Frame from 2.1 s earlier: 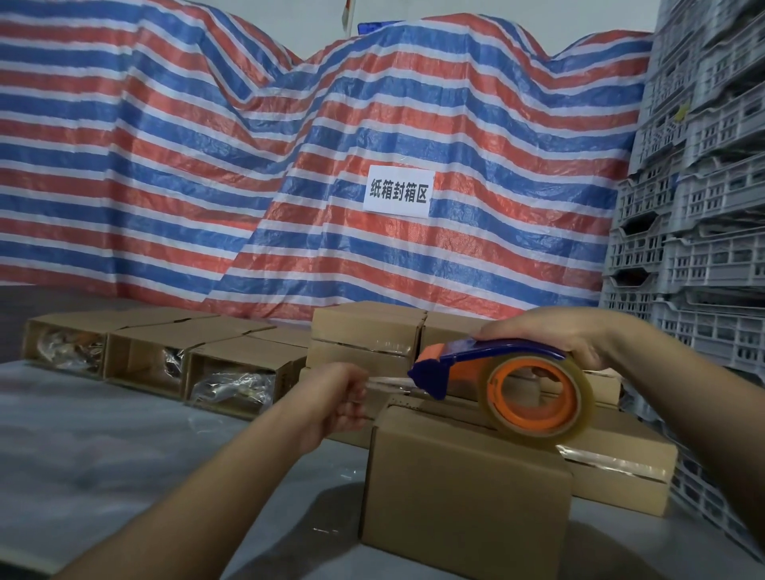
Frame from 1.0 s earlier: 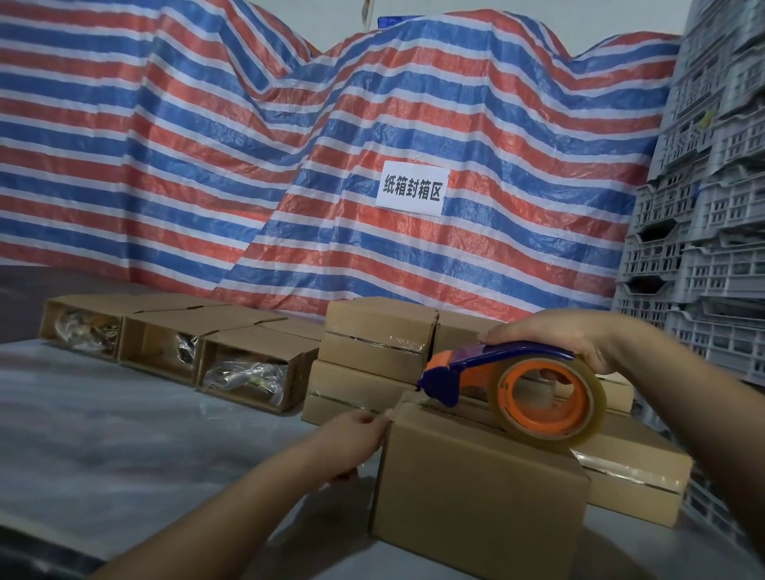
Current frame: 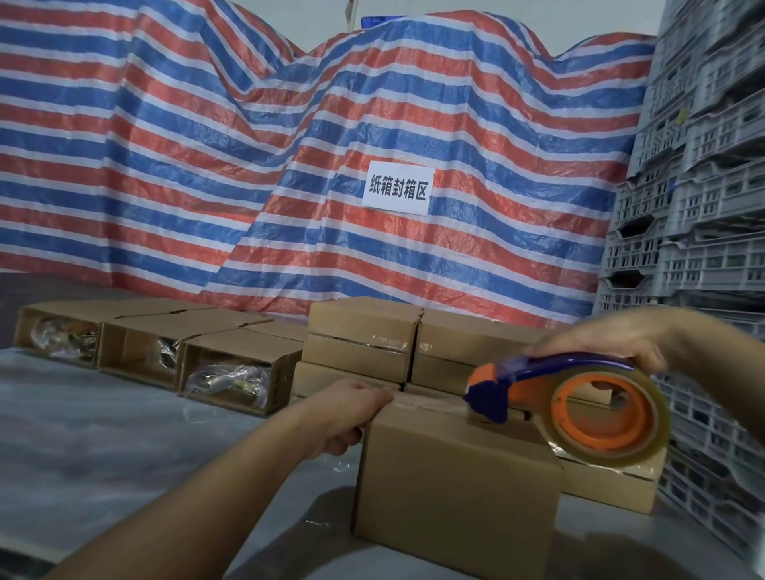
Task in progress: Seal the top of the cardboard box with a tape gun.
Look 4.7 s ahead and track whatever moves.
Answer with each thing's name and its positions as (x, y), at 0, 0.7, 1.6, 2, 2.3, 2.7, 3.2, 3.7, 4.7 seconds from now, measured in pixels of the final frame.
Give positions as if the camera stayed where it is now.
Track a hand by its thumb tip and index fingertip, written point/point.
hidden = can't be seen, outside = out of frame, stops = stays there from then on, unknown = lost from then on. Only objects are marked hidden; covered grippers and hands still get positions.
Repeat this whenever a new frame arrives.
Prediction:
orange and blue tape gun: (574, 402) (577, 409) (642, 455) (740, 482) (686, 462) (628, 511) (678, 538) stops
left hand: (393, 389)/(394, 411) (460, 431)/(453, 394) (559, 475)/(517, 412) (561, 475)/(560, 418) (564, 470)/(560, 420) (561, 472)/(553, 420) (559, 473)/(552, 419) (560, 475)/(542, 426) (401, 432)/(400, 429)
right hand: (528, 357)/(520, 362) (527, 369)/(528, 394) (601, 402)/(598, 434) (662, 421)/(702, 466) (584, 412)/(641, 428) (598, 480)/(644, 500) (601, 358)/(600, 415) (534, 358)/(497, 365) (500, 487)/(523, 429)

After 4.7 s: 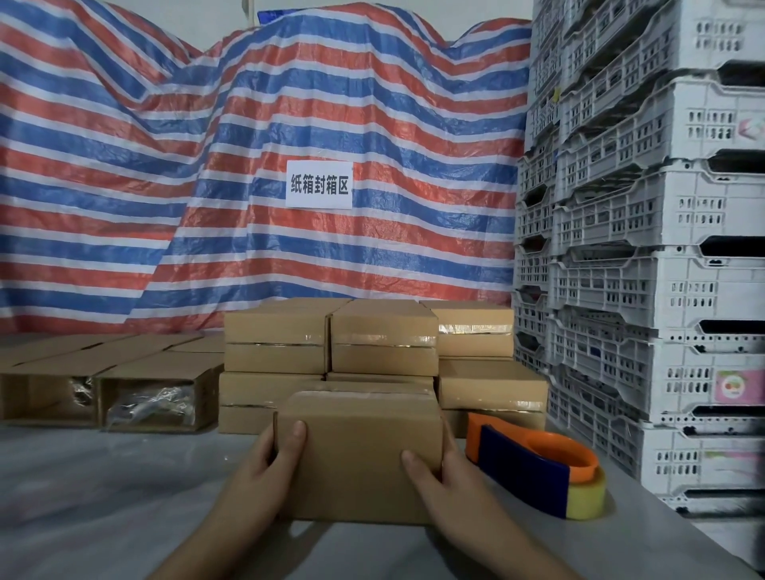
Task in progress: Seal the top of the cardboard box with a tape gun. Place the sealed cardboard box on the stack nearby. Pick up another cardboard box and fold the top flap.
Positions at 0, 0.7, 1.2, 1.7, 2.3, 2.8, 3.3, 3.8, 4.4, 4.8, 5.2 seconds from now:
small brown cardboard box: (359, 457) (492, 322) (509, 327) (490, 344) (489, 342) (500, 342) (490, 342) stops
small brown cardboard box: (161, 390) (161, 390) (161, 390) (161, 390) (161, 390) (161, 390) (161, 390) (161, 390) (182, 391) (180, 389) (171, 393)
left hand: (300, 417)/(307, 415) (446, 305)/(431, 292) (489, 332)/(453, 282) (462, 330)/(442, 311) (439, 321)/(424, 291) (389, 339)/(373, 294) (300, 338)/(277, 299) (207, 367)/(184, 343) (124, 390)/(106, 370) (122, 392)/(87, 374) (129, 388)/(84, 378)
right hand: (397, 445)/(419, 392) (545, 325)/(535, 313) (550, 301)/(547, 327) (521, 324)/(526, 334) (535, 323)/(549, 326) (433, 335)/(439, 315) (392, 349)/(394, 312) (293, 411)/(293, 406) (284, 439)/(274, 418) (160, 373)/(161, 328) (172, 388)/(172, 376)

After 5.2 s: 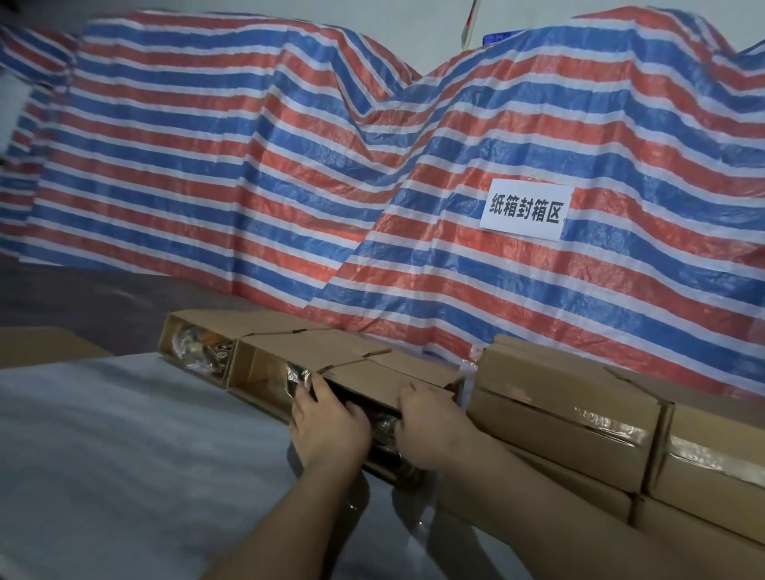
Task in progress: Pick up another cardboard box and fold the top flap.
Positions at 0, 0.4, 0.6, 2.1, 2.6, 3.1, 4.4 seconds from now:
small brown cardboard box: (371, 413) (377, 414) (372, 412) outside outside outside outside
left hand: (347, 401)/(309, 373) (338, 382)/(307, 366) (322, 366)/(304, 369) (694, 482)/(759, 556) unknown
right hand: (396, 421)/(395, 403) (409, 433)/(398, 406) (404, 410)/(393, 394) outside unknown

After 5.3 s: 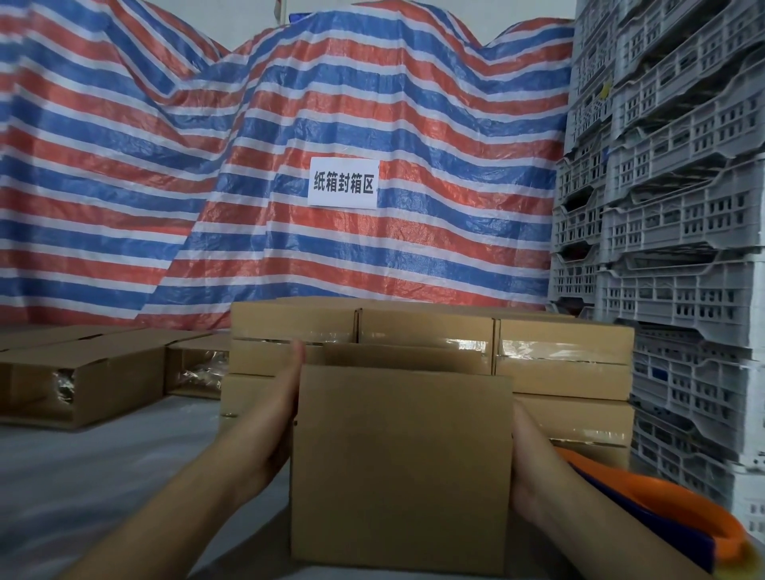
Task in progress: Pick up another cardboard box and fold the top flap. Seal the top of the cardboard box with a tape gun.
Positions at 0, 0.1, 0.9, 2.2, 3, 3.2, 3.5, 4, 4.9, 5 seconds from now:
orange and blue tape gun: (657, 514) (657, 514) (657, 514) (657, 514) (657, 514) (657, 514) (647, 531) (644, 442) (473, 327) (472, 326)
small brown cardboard box: (403, 460) (405, 459) (404, 471) (405, 477) (404, 480) (405, 480) (419, 502) (428, 519) (431, 512) (431, 512)
left hand: (304, 343)/(356, 383) (288, 334)/(363, 380) (341, 387)/(360, 391) (335, 383)/(351, 385) (461, 455)/(443, 381) (461, 454)/(439, 379) (483, 473)/(454, 387) (453, 348)/(451, 387) (354, 287)/(396, 334) (367, 296)/(389, 325)
right hand: (472, 388)/(451, 416) (476, 391)/(456, 420) (481, 359)/(446, 377) (460, 397)/(438, 395) (462, 388)/(441, 382) (534, 391)/(535, 408) (586, 467)/(628, 489) (585, 403)/(623, 456) (460, 281)/(444, 306) (459, 281)/(443, 306)

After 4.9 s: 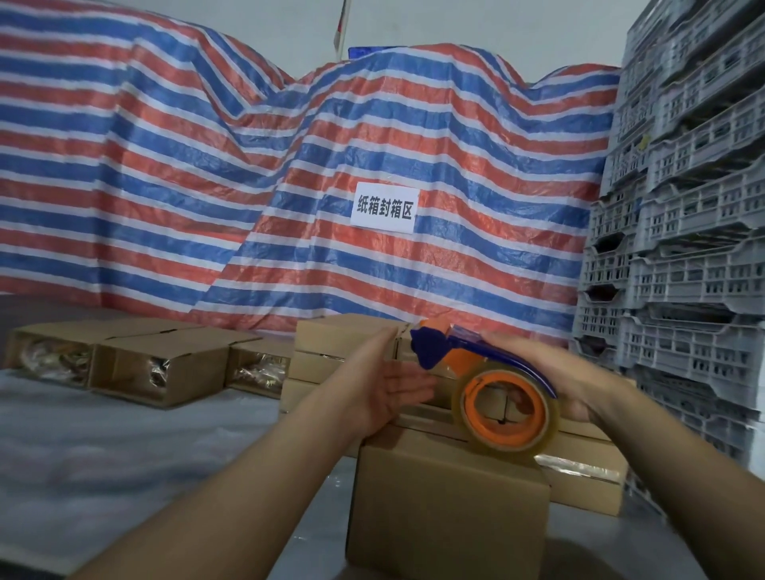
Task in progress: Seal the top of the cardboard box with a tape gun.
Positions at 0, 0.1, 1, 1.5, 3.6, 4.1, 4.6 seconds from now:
orange and blue tape gun: (490, 385) (490, 384) (496, 396) (471, 402) hidden (544, 419) (625, 445)
left hand: (404, 329)/(432, 367) (414, 338)/(427, 359) (373, 378)/(386, 376) (346, 400)/(353, 404) (383, 410)/(376, 438) (454, 462)/(437, 415) (457, 470)/(437, 434)
right hand: (485, 337)/(471, 349) (485, 337)/(470, 348) (473, 346)/(469, 368) (441, 354)/(447, 373) unknown

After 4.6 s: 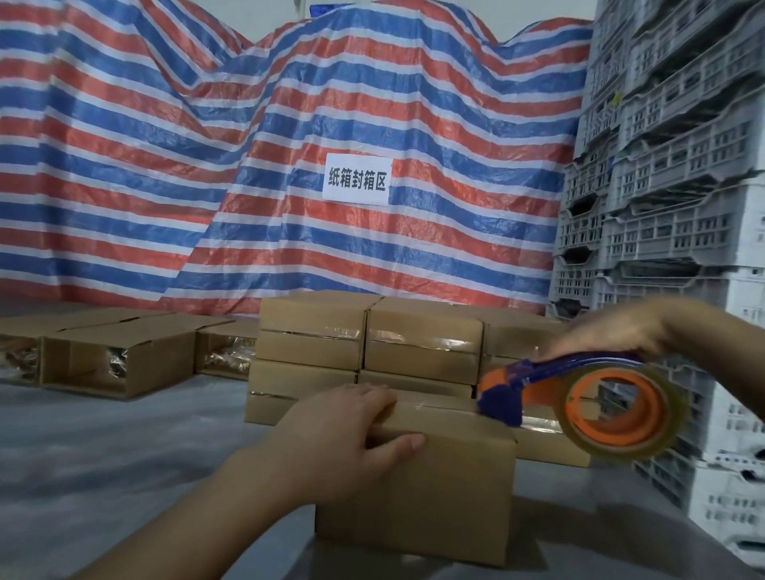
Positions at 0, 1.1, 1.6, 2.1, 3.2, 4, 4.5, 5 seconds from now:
orange and blue tape gun: (588, 399) (704, 412) (685, 430) (589, 464) (642, 509) (642, 509) hidden hidden
small brown cardboard box: (416, 478) (423, 476) (423, 477) (419, 476) (418, 476) (415, 467) (379, 175) (345, 229)
left hand: (422, 438)/(405, 404) (525, 462)/(509, 397) (522, 462)/(512, 404) (520, 459)/(507, 402) (515, 469)/(485, 380) (363, 433)/(355, 411) (336, 149)/(325, 160) (322, 207)/(314, 215)
right hand: (539, 362)/(522, 355) (621, 368)/(632, 405) (573, 405)/(627, 416) (560, 457)/(599, 457) (515, 372)/(487, 361) (436, 495)/(487, 388) (416, 165)/(433, 168) (369, 219)/(367, 230)

